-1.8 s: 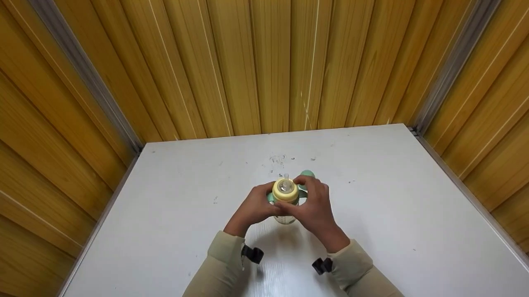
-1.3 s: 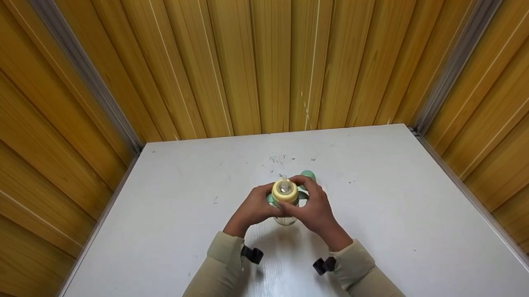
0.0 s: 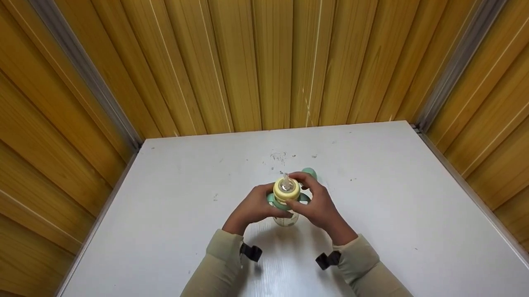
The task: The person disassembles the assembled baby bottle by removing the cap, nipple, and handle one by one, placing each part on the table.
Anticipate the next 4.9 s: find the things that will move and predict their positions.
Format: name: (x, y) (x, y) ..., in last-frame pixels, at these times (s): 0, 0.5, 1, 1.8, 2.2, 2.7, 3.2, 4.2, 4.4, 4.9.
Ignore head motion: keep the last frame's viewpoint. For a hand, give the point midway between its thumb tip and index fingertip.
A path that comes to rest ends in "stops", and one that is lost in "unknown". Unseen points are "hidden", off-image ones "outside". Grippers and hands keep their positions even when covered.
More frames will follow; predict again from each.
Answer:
yellow bottle collar with clear nipple: (286, 189) (288, 185) (294, 181) (298, 182) (298, 184) (300, 186) (300, 191) stops
left hand: (297, 204) (293, 204) (290, 206) (289, 208) stops
right hand: (291, 191) (292, 189) (300, 186) (303, 186) (303, 188) (305, 191) (305, 193) (306, 197) stops

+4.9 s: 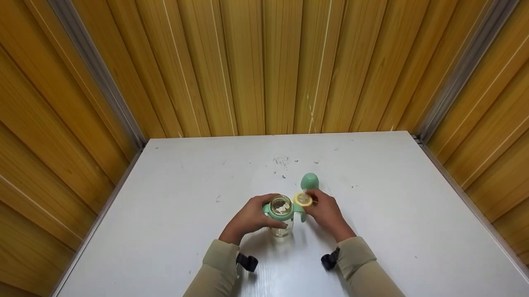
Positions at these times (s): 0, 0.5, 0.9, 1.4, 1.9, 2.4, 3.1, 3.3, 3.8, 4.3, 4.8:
right hand: (309, 202) (309, 201) (310, 202) (310, 203) (311, 201) (311, 198) (309, 195) (308, 196) (304, 201) (297, 207) (297, 208)

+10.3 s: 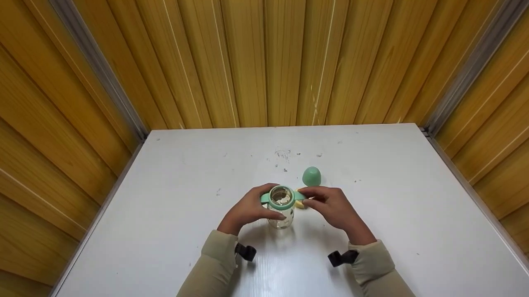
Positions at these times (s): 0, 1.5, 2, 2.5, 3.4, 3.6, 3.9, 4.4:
green bottle handle ring: (281, 198) (281, 197) (283, 197) (286, 194) (300, 180) (302, 178) (304, 177) (307, 175)
right hand: (304, 201) (304, 200) (306, 200) (310, 198) (323, 188) (325, 187) (326, 187) (329, 186)

